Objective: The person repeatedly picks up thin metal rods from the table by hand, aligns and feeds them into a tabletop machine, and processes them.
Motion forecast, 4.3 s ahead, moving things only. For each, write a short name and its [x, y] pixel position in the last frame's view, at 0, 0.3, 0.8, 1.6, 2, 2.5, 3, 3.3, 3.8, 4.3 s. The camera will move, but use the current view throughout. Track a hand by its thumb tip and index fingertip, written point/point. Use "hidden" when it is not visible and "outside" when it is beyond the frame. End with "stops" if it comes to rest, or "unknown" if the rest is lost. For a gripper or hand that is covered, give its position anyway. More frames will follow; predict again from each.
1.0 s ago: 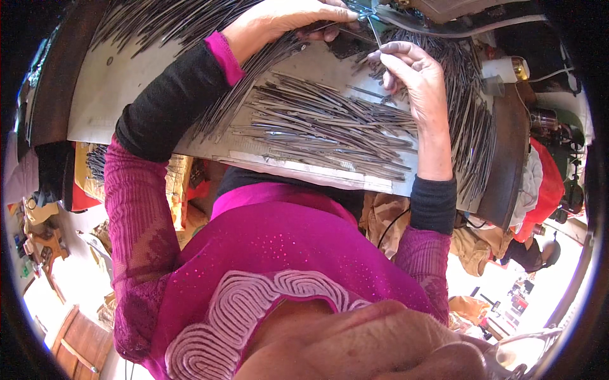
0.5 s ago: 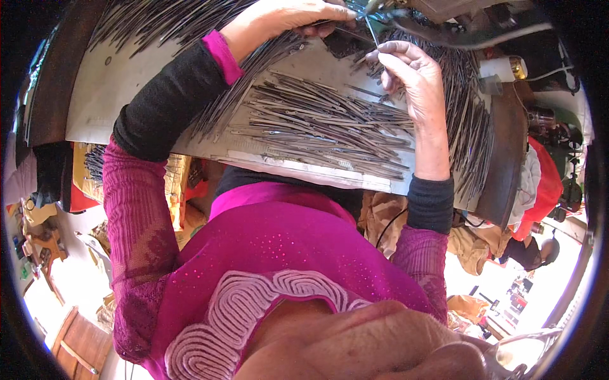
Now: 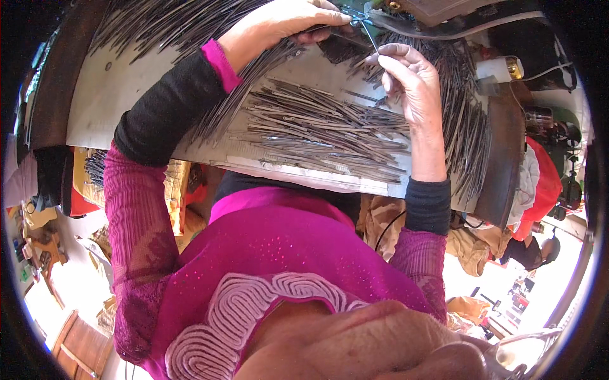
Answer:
small bunch of dark metal rods: [331, 31] [331, 31] [332, 32] [343, 33] [347, 37] [361, 47] [361, 49] [366, 50] stops
left hand: [350, 16]/[332, 36] [351, 16]/[339, 34] [349, 16]/[338, 34] [348, 35]/[343, 25] [348, 29]/[340, 39] [359, 53]/[351, 44] [360, 57]/[356, 47] [356, 58]/[357, 45] [362, 63]/[362, 51] [359, 62]/[359, 49]

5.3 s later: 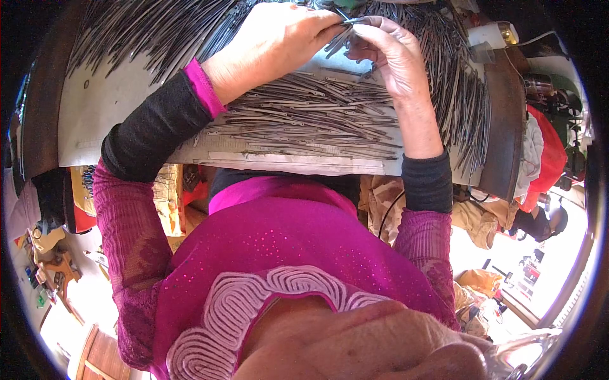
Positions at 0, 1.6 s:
thin metal rod: [344, 15] [355, 6]

